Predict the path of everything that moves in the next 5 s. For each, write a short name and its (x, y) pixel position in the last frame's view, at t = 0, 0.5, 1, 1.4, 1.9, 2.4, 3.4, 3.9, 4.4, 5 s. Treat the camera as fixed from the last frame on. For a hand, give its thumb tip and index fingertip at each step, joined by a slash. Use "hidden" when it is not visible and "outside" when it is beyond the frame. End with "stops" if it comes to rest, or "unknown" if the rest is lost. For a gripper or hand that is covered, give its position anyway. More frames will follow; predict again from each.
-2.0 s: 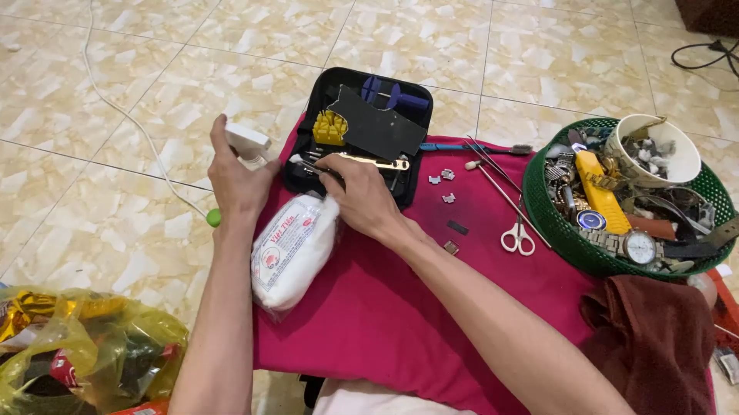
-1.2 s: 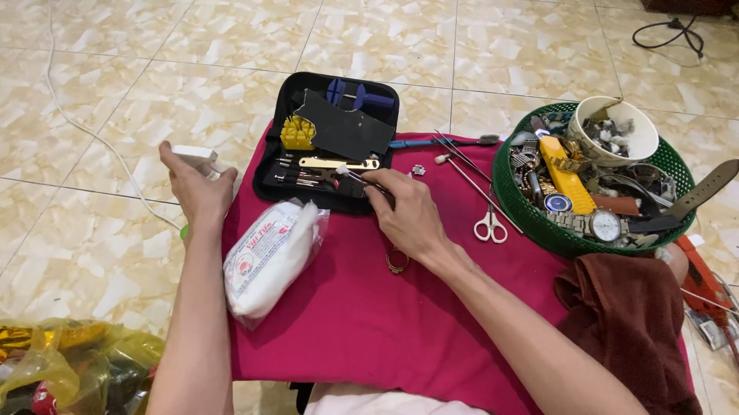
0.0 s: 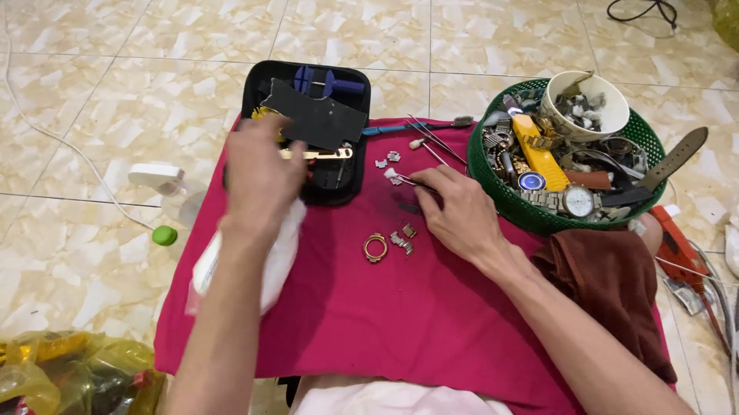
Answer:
metal tweezers: (412, 183) (431, 183) (429, 183) (430, 179) (434, 176) (430, 176) (432, 180) (430, 177) (424, 173) (427, 167)
small white cotton wad: (390, 174) (412, 175) (410, 175) (412, 171) (414, 166) (413, 167) (414, 171) (412, 169) (407, 164) (412, 159)
small silver watch end link: (396, 181) (399, 181) (398, 181) (400, 177) (403, 171) stops
left hand: (297, 149)/(291, 125) (392, 190)/(396, 183) (394, 187)/(390, 182) (392, 170)/(393, 166) (395, 169)/(396, 164) (398, 172)/(408, 156) (409, 177)/(415, 164) (400, 173)/(407, 158) (395, 169)/(401, 151) (395, 170)/(400, 154)
right hand: (419, 189)/(409, 181) (438, 191)/(433, 184) (437, 191)/(430, 185) (440, 186)/(432, 180) (443, 184)/(434, 176) (441, 185)/(433, 179) (441, 183)/(432, 171) (437, 180)/(430, 175) (430, 179)/(423, 170) (436, 174)/(429, 169)

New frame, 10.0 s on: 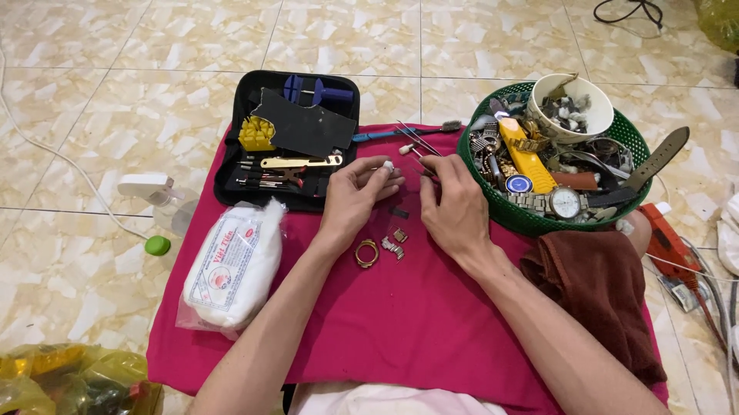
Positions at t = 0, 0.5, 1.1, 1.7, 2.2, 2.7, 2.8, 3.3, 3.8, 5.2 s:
metal tweezers: (421, 166) (411, 171) (409, 172) (411, 175) (415, 170) (408, 174) stops
right hand: (425, 178)/(421, 165) (419, 178)/(414, 168) (418, 177)/(411, 167) (417, 180)/(411, 172) (424, 175)/(418, 168) (415, 181)/(408, 171) stops

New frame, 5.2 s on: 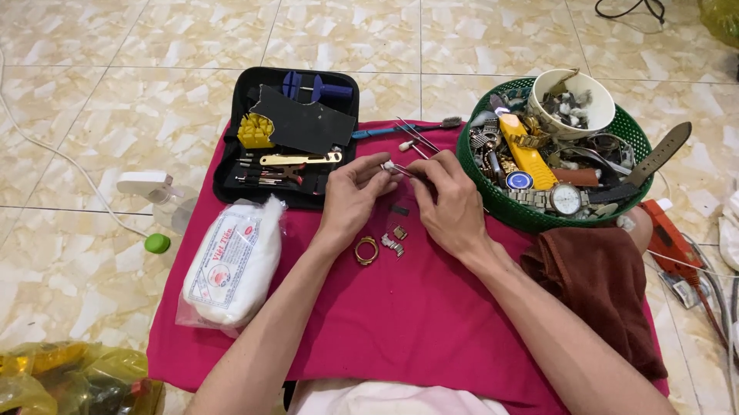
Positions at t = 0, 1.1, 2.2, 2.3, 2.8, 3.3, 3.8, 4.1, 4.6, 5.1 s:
small white cotton wad: (388, 165) (391, 163) (397, 161) (392, 163) (402, 158) stops
left hand: (386, 175)/(389, 152) (387, 174)/(390, 154) (388, 172)/(386, 160) (388, 173)/(386, 160) (389, 173)/(388, 160) (378, 171)/(379, 159) (390, 195)/(391, 197) (407, 245)/(404, 228) (400, 247)/(390, 226) (386, 228)/(381, 218)

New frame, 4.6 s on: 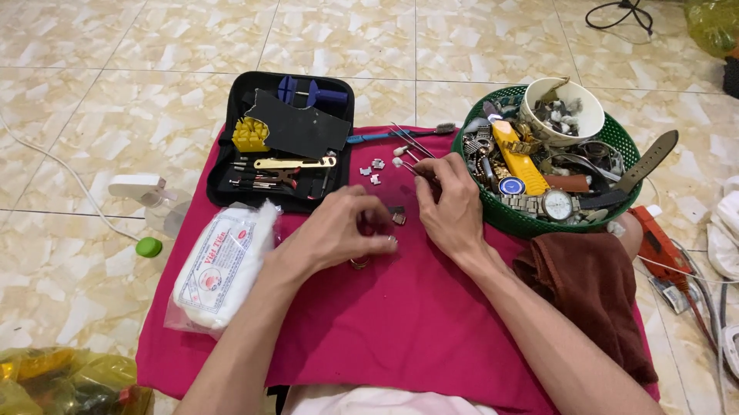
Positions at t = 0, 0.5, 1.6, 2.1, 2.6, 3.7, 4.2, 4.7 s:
metal tweezers: (411, 171) (410, 171) (410, 171) (403, 177) (408, 167) (401, 172) (401, 174) (413, 155)
small white cotton wad: (396, 161) (396, 162) (395, 163) (387, 168) (392, 161) (392, 167) (388, 167) (405, 144)
gold watch bezel ring: (358, 263) (358, 263) (393, 173) (384, 176) (376, 171) (368, 170) stops
left hand: (396, 250)/(386, 228) (382, 230)/(377, 220) (395, 182)/(391, 162) (396, 188)/(382, 155) (379, 173)/(376, 153) (361, 164)/(365, 157) stops
right hand: (419, 179)/(416, 170) (419, 180)/(415, 171) (419, 178)/(416, 168) (412, 182)/(407, 173) (415, 175)/(412, 167) (397, 207)/(388, 198) (412, 181)/(410, 172) (416, 169)/(420, 167)

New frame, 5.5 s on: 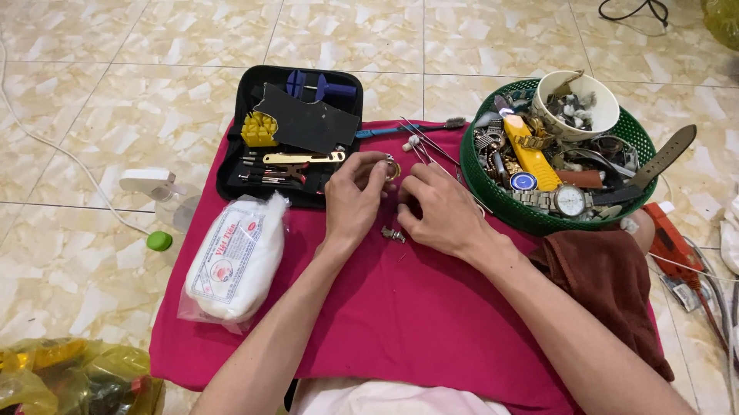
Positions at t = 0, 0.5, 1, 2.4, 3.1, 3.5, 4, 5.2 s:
left hand: (382, 167)/(388, 157) (384, 168)/(391, 166) (394, 178)/(405, 184) (383, 173)/(396, 171) (396, 186)/(404, 162) (398, 185)/(397, 157) (405, 194)/(403, 164) (406, 202)/(400, 167)
right hand: (401, 206)/(408, 200) (416, 183)/(401, 174) (416, 186)/(407, 177) (420, 193)/(412, 186) (419, 177)/(407, 168) (416, 188)/(403, 178) (419, 181)/(412, 173) (408, 185)/(404, 175)

